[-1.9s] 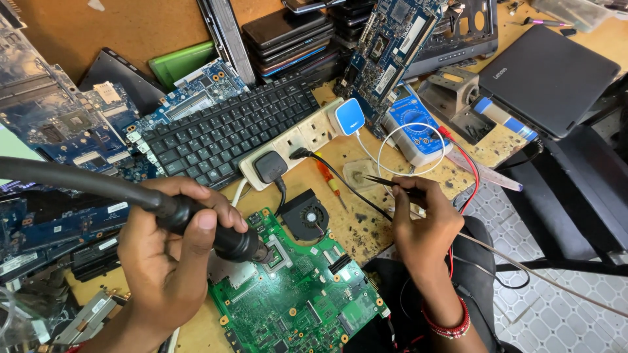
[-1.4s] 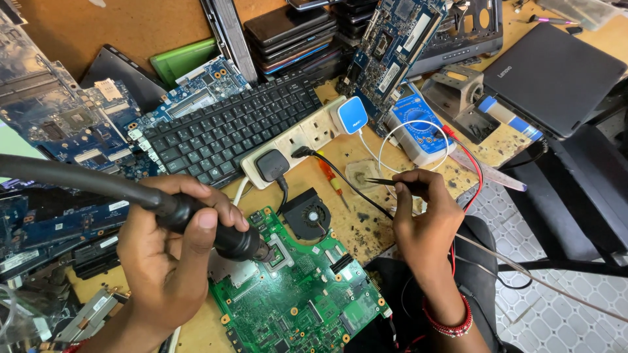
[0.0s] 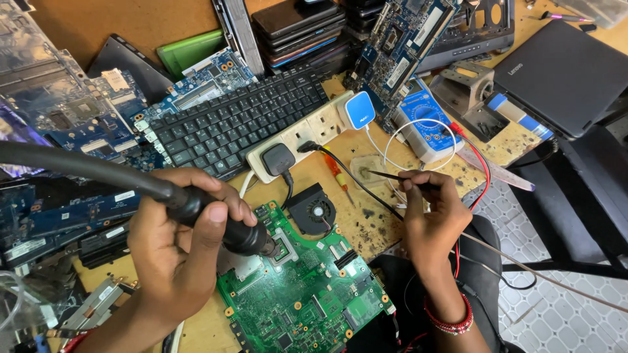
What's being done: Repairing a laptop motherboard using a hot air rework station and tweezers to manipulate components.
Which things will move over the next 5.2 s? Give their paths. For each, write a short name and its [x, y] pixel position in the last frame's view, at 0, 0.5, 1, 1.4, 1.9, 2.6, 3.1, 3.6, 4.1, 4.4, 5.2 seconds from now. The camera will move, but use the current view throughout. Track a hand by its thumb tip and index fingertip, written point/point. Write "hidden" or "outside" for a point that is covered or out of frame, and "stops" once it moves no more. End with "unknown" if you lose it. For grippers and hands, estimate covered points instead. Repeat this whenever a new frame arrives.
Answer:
black tweezers: [402, 178] [400, 178] [398, 177] [399, 176] [398, 176] [400, 175] [398, 174] [399, 184] [341, 233] [326, 241] [325, 242]
right hand: [412, 183]/[415, 181] [411, 182]/[413, 180] [411, 184]/[411, 181] [411, 183]/[411, 180] [411, 185]/[408, 181] [412, 183]/[410, 182] [412, 184]/[408, 182] [416, 187]/[429, 197] [354, 234]/[366, 237] [343, 241]/[349, 244] [337, 243]/[339, 246]

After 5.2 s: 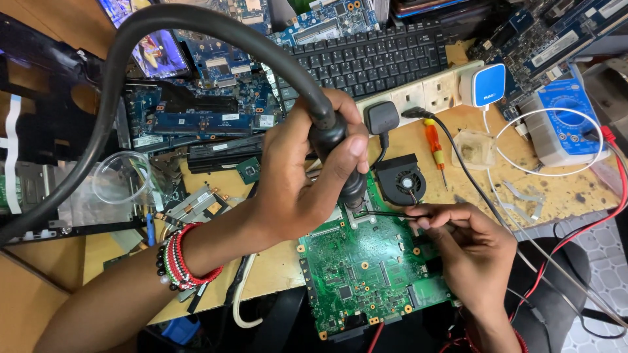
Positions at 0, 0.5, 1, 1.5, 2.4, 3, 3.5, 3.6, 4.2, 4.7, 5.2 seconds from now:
black tweezers: [412, 217] [412, 217] [449, 204] [464, 187] [449, 197] [446, 198] [422, 203] [415, 205] [408, 204] stops
right hand: [425, 221]/[428, 225] [430, 221]/[432, 226] [451, 206]/[475, 191] [464, 184]/[478, 178] [449, 195]/[460, 195] [450, 199]/[452, 195] [428, 211]/[432, 203] [425, 212]/[429, 203] [417, 208]/[418, 201] stops

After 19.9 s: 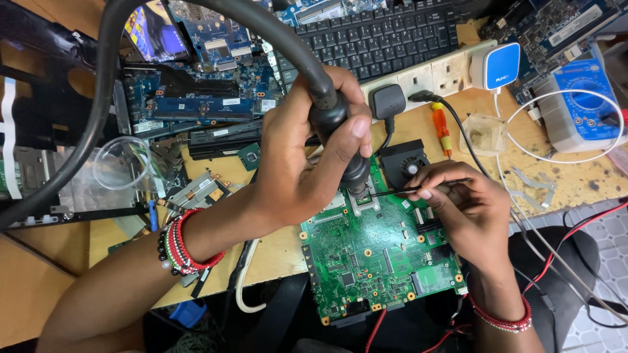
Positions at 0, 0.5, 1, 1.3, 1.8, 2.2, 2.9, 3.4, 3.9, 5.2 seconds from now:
black hot air rework gun: [341, 141] [342, 141] [341, 141] [341, 139] [337, 138] [334, 133] [329, 128] stops
black tweezers: [413, 189] [412, 193] [413, 192] [438, 188] [432, 194] [433, 194] [435, 192] [433, 200] [417, 213] [388, 226]
left hand: [363, 122]/[361, 106] [363, 121]/[360, 105] [362, 122]/[360, 106] [361, 121]/[358, 100] [356, 116]/[355, 98] [354, 112]/[349, 92] stops
right hand: [420, 190]/[425, 188] [417, 196]/[422, 193] [419, 192]/[425, 191] [438, 194]/[450, 180] [435, 199]/[445, 182] [435, 199]/[447, 183] [440, 193]/[459, 187] [435, 198]/[447, 198] [414, 221]/[421, 219] [388, 246]/[392, 242]

